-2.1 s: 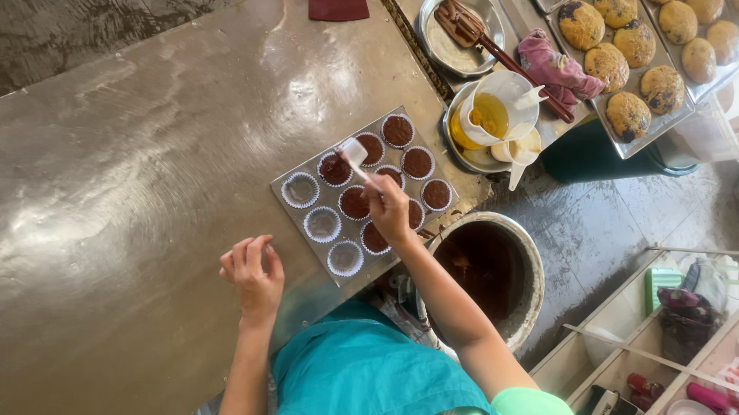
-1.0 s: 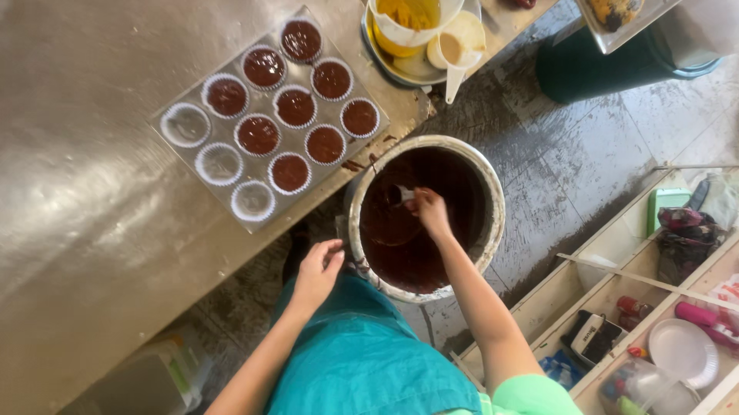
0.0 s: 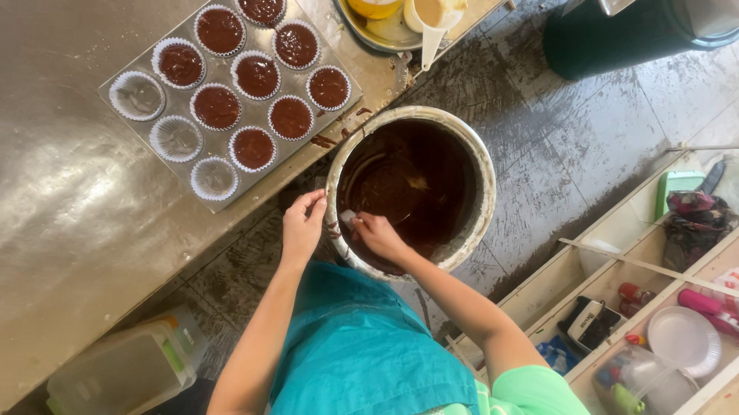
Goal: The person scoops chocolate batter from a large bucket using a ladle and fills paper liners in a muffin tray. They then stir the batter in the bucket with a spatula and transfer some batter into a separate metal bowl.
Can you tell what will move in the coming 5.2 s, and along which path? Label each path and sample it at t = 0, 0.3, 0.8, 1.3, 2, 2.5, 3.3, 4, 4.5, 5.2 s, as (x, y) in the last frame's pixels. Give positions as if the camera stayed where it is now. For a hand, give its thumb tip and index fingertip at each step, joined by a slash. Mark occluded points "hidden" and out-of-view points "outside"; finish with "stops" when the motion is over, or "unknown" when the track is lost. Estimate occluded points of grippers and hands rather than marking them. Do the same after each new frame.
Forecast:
white plastic measuring scoop: (349, 218) (365, 219) (357, 156) (182, 91) (205, 70) (209, 60) (383, 149) (348, 203) (360, 201) (214, 151)
left hand: (323, 200)/(325, 193) (315, 212)/(314, 199) (251, 208)/(252, 198) (224, 213)/(223, 202) (203, 214)/(202, 202) (207, 213)/(205, 201) (292, 245)/(290, 230) (284, 241)/(281, 224) (275, 238)/(273, 223) (259, 244)/(254, 228)
right hand: (357, 221)/(357, 230) (395, 198)/(390, 213) (404, 134)/(395, 153) (200, 71)/(205, 81) (249, 48)/(248, 69) (258, 51)/(263, 75) (380, 159)/(379, 159) (354, 201)/(353, 210) (390, 180)/(387, 198) (227, 143)/(235, 146)

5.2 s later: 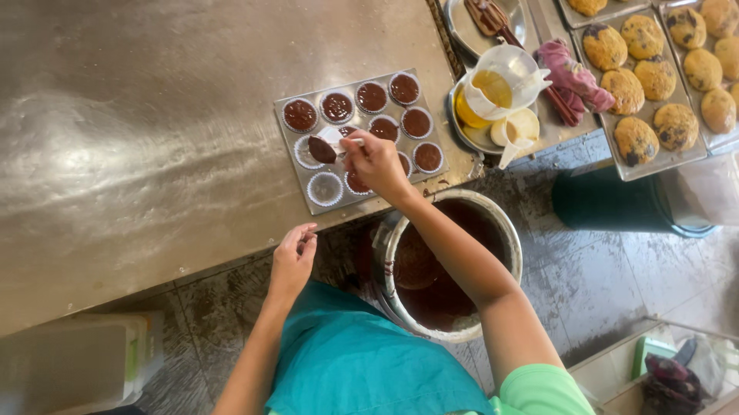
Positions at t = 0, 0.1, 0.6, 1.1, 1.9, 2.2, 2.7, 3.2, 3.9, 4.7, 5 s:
white plastic measuring scoop: (329, 145) (327, 141) (342, 128) (336, 148) (329, 152) (329, 148) (344, 131) (370, 128) (398, 214) (387, 251) (404, 239)
left hand: (314, 240)/(313, 225) (311, 239)/(310, 224) (305, 231)/(304, 215) (302, 231)/(300, 217) (303, 231)/(300, 217) (303, 231)/(300, 215) (307, 226)/(303, 213) (354, 231)/(355, 224) (370, 248)/(374, 232) (343, 249)/(346, 233) (337, 247)/(340, 233)
right hand: (346, 141)/(344, 147) (335, 147)/(338, 150) (349, 150)/(356, 142) (345, 173)/(344, 161) (339, 177)/(339, 164) (338, 177)/(336, 164) (379, 143)/(373, 152) (401, 147)/(401, 161) (396, 222)/(394, 223) (405, 242)/(399, 255) (434, 229)/(428, 241)

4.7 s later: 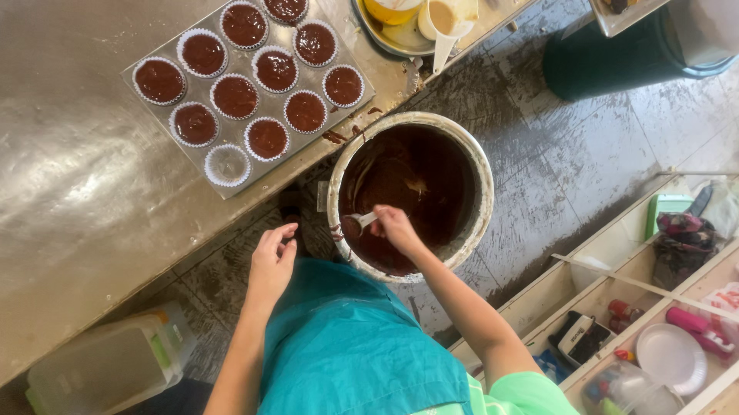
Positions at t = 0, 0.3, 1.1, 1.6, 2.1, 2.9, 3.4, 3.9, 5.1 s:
white plastic measuring scoop: (359, 222) (371, 208) (264, 175) (264, 174) (265, 172) (296, 151) (288, 161) (305, 151) (476, 166)
metal muffin tray with paper liners: (252, 84) (252, 84) (252, 84) (252, 84) (279, 120) (290, 118) (292, 116) (296, 116) outside
left hand: (294, 243)/(294, 225) (287, 244)/(287, 227) (255, 225)/(252, 211) (247, 208)/(235, 186) (235, 176)/(227, 153) (238, 166)/(240, 155) (240, 164)/(242, 153) (242, 160)/(246, 156) (21, 225)/(12, 225)
right hand: (376, 208)/(373, 223) (402, 189)/(397, 204) (282, 191)/(283, 186) (289, 191)/(285, 186) (294, 186)/(289, 183) (338, 155)/(339, 174) (331, 157)/(326, 173) (344, 155)/(341, 170) (501, 186)/(494, 194)

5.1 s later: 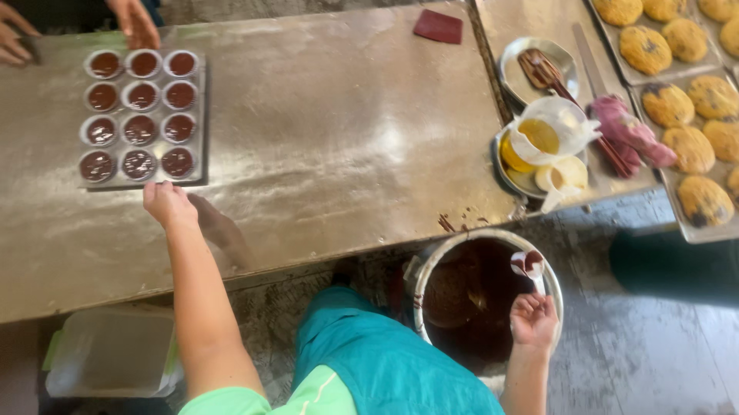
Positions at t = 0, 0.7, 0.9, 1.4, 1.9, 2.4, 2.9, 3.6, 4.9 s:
white plastic measuring scoop: (531, 266) (523, 256) (568, 231) (552, 278) (454, 289) (459, 291) (471, 292) (598, 202) hidden
red-handled spatula: (570, 104) (570, 104) (570, 104) (570, 104) (570, 104) (570, 104) (570, 104) (570, 104) (648, 127)
left hand: (162, 178)/(154, 176) (470, 183)/(476, 170) (480, 204)/(488, 192) (435, 222)/(444, 214) (381, 216)/(387, 209) (409, 219)/(417, 214) (432, 220)/(440, 218) (437, 215)/(445, 214) (428, 207)/(435, 207)
right hand: (550, 291)/(544, 296) (538, 283)/(531, 287) (584, 264)/(574, 259) (580, 302)/(568, 300) (465, 289)/(458, 293) (475, 298)/(469, 302) (475, 305)/(470, 306) (617, 226)/(606, 223) (631, 166)/(637, 148)

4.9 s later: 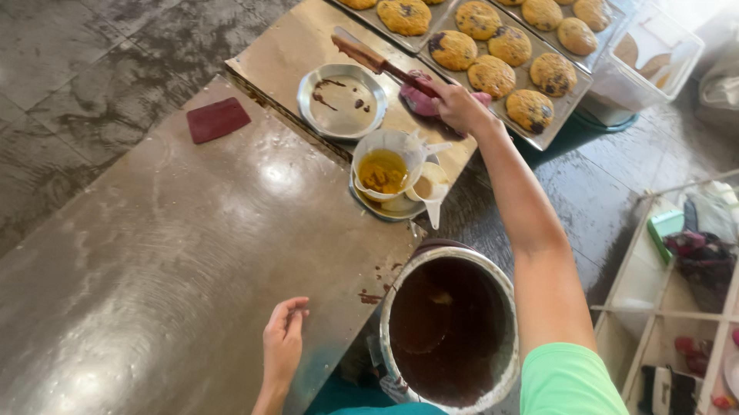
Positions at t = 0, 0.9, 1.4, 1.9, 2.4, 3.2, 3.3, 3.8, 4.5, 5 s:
red-handled spatula: (401, 76) (461, 323) (480, 301) (447, 306) (490, 319) (438, 296) (434, 298) (473, 299) (450, 291) (471, 307)
large metal batter bucket: (450, 331) (427, 326) (432, 315) (437, 317) (431, 314) (440, 308) (440, 307) (438, 306) (454, 294) (437, 285)
left hand: (297, 311)/(304, 302) (342, 328)/(338, 310) (354, 327)/(348, 294) (353, 328)/(349, 296) (346, 324)/(343, 292) (359, 323)/(355, 290) (358, 323)/(355, 289) (364, 321)/(357, 288) (388, 278)/(398, 241) (392, 244)/(403, 223)
right hand: (434, 99)/(424, 79) (479, 332)/(469, 308) (481, 312)/(477, 291) (450, 308)/(429, 289) (491, 323)/(472, 299) (437, 298)/(419, 273) (427, 299)/(406, 278) (474, 299)/(450, 276) (438, 285)/(419, 270) (463, 305)/(444, 292)

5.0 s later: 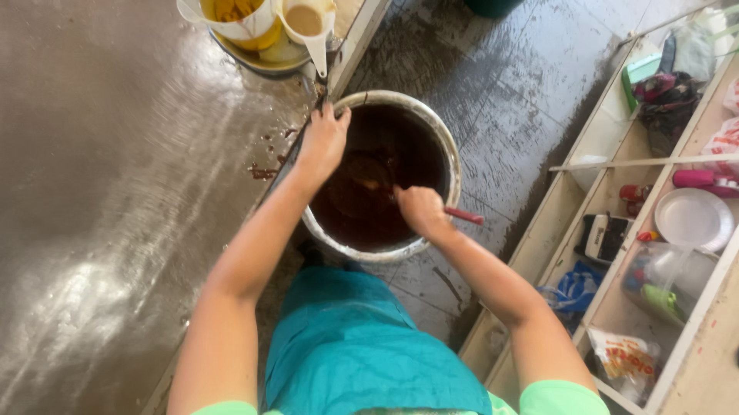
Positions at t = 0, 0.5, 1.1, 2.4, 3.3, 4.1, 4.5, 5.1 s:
red-handled spatula: (416, 199) (449, 188) (396, 176) (409, 184) (446, 210) (393, 200) (446, 222) (412, 208)
large metal batter bucket: (379, 175) (384, 187) (383, 194) (383, 207) (382, 208) (381, 206) (386, 210) (391, 217)
left hand: (333, 131)/(346, 106) (320, 233)/(299, 209) (309, 228)/(294, 198) (318, 257)/(297, 228) (323, 264)/(298, 231) (307, 236)/(294, 197) (314, 254)/(295, 222) (323, 263)/(307, 228)
right hand: (412, 199)/(395, 186) (451, 196)/(442, 171) (399, 179)/(369, 165) (389, 186)/(368, 174) (453, 235)/(449, 204) (394, 202)/(360, 200) (458, 244)/(442, 206) (414, 218)/(398, 186)

